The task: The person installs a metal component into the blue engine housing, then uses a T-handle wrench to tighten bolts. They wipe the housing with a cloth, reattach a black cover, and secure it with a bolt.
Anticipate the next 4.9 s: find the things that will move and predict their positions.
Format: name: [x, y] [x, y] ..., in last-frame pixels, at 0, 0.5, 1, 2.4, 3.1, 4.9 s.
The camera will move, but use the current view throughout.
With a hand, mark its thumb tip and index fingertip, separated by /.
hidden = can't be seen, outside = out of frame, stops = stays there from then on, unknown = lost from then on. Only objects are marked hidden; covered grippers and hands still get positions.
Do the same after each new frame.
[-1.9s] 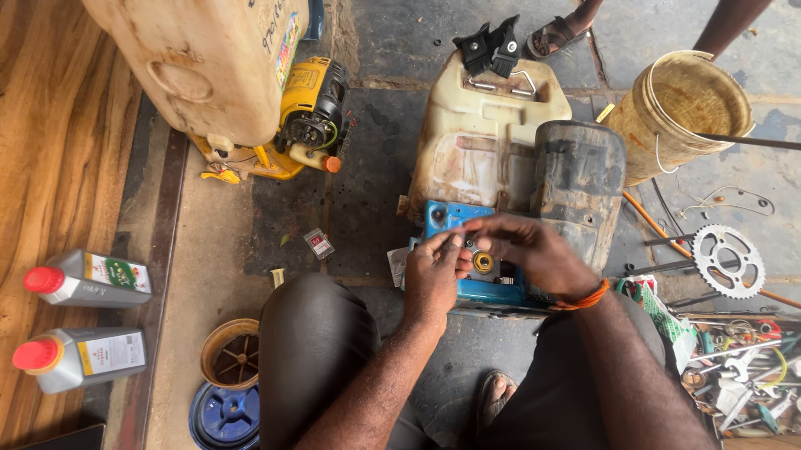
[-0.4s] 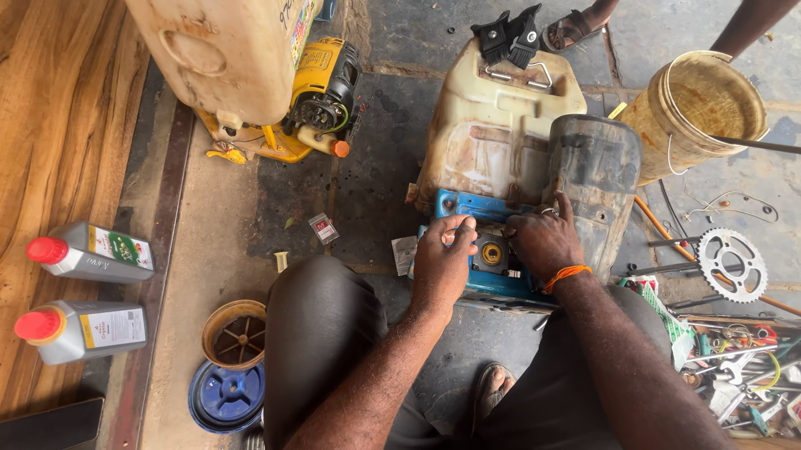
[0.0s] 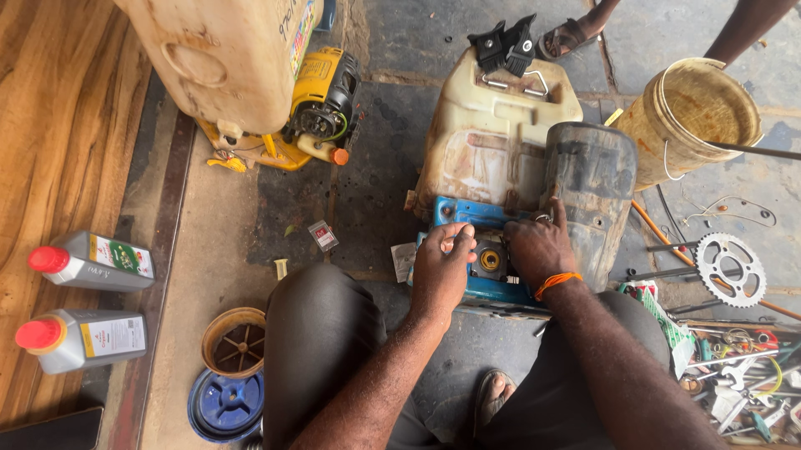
left hand: [469, 231]/[466, 229] [472, 233]/[469, 232] [472, 233]/[469, 233] [443, 213]/[464, 227] [279, 271]/[271, 262] unknown
right hand: [516, 244]/[511, 241] [515, 243]/[507, 237] [516, 245]/[516, 247] [506, 248]/[510, 233] [503, 241]/[504, 221] [582, 373]/[580, 379]

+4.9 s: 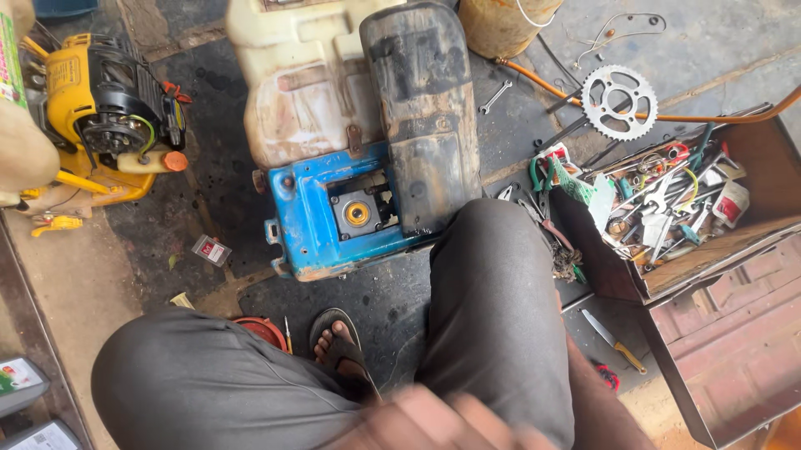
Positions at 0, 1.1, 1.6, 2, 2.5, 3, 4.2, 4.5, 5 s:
metal T-handle wrench: hidden hidden [433, 167] [416, 164] [414, 158] [403, 175] [414, 173] [342, 177] [382, 174]
right hand: [512, 268]/[515, 272] [708, 197]/[636, 192] [560, 24]/[471, 108] [469, 35]/[421, 104] [362, 46]/[304, 121] [377, 163]/[409, 127] [417, 147]/[422, 136] outside/[234, 78] [368, 68]/outside

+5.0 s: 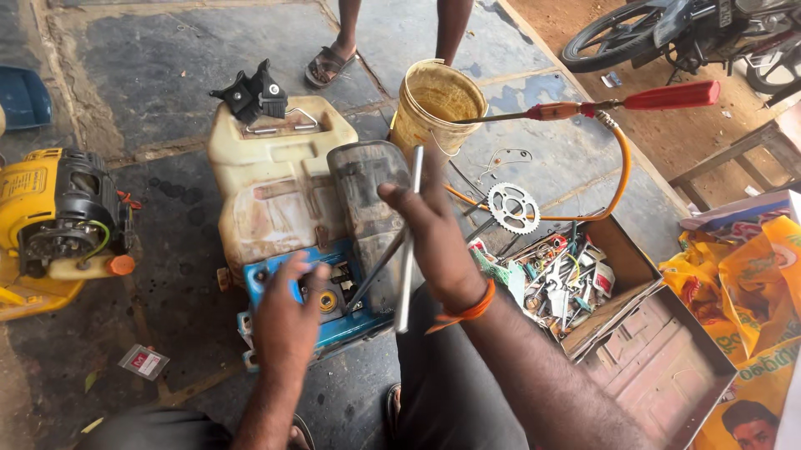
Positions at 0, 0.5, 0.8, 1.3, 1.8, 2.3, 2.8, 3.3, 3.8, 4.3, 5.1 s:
metal T-handle wrench: [389, 252] [361, 262] [376, 269] [354, 296] [375, 286] [377, 250] [334, 245] [312, 247] [298, 241] [298, 248] [293, 235]
left hand: [325, 272]/[303, 259] [378, 295]/[365, 296] [284, 276]/[255, 281] [266, 279]/[256, 298] [262, 277]/[256, 297] [261, 281]/[253, 304] stops
right hand: [390, 187]/[410, 136] [367, 274]/[382, 216] [388, 264]/[395, 212] [404, 310]/[389, 299] [369, 261]/[374, 229] [375, 199]/[410, 198] [337, 199]/[381, 200] [303, 207]/[343, 194] [315, 141]/[260, 176] [303, 161]/[282, 199] [288, 186]/[261, 148]

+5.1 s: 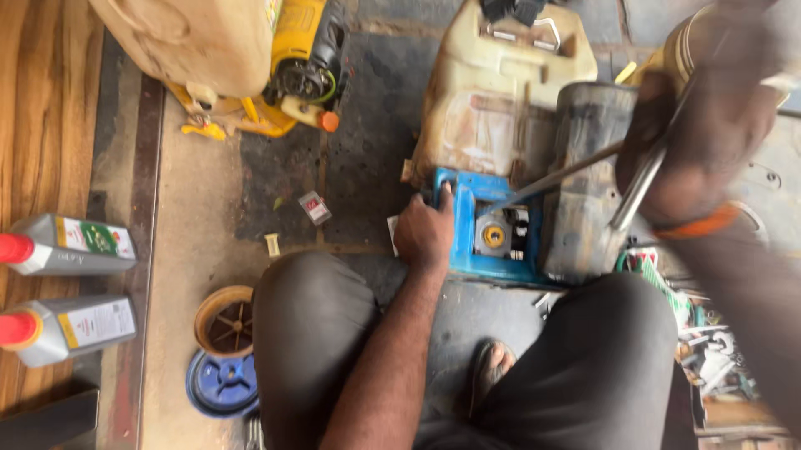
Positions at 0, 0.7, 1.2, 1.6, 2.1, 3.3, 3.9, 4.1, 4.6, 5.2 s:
metal T-handle wrench: [582, 164] [558, 184] [579, 175] [567, 192] [583, 164] [646, 150] [602, 226] [597, 228] [580, 232] [597, 254]
left hand: [449, 187]/[426, 206] [449, 185]/[426, 205] [448, 188]/[425, 208] [449, 187]/[426, 207] [448, 188]/[425, 207] [450, 187]/[428, 208] [454, 196]/[417, 228] stops
right hand: [620, 106]/[610, 48] [617, 134]/[605, 97] [684, 61]/outside [607, 176]/[594, 164] [603, 98]/[636, 43] outside/[718, 143] outside/[686, 208] [727, 145]/[674, 201] [631, 202]/[614, 173] [677, 176]/[662, 86]

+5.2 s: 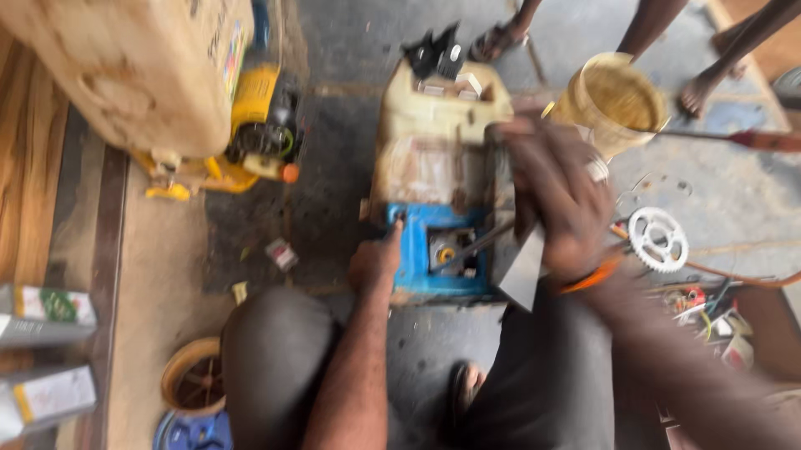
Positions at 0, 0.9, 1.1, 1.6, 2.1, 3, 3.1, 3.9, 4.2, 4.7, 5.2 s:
metal T-handle wrench: [488, 239] [478, 242] [486, 229] [501, 216] [493, 223] [483, 246] [483, 238] [497, 232] [503, 232] [544, 203] [532, 204]
right hand: [517, 173]/[511, 117] [522, 157]/[462, 176] [530, 169]/[515, 105] [555, 134]/[503, 102] [563, 125]/[482, 130] [524, 299]/[519, 226] [523, 292]/[512, 216] [521, 199]/[516, 208] [658, 182]/[564, 200] [684, 143]/[597, 189] [620, 145]/[577, 190]

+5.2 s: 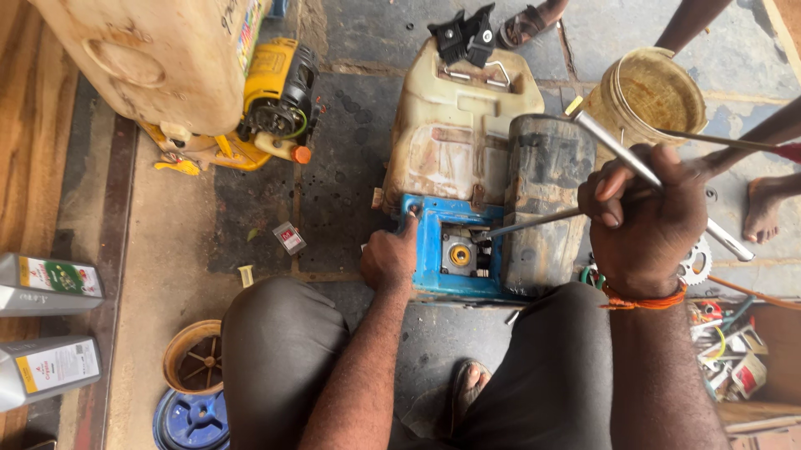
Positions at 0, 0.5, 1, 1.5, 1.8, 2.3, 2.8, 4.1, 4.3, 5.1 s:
metal T-handle wrench: [566, 214] [553, 216] [564, 204] [576, 190] [562, 217] [550, 191] [552, 195] [551, 182] [568, 183] [563, 207]
right hand: [675, 157]/[619, 203] [641, 159]/[592, 196] [596, 184]/[589, 165] [622, 121]/[600, 83] [588, 188]/[568, 199] [570, 148]/[579, 93] [593, 122]/[538, 122] [617, 108]/[580, 71] [603, 132]/[622, 57] [551, 161]/[541, 128]

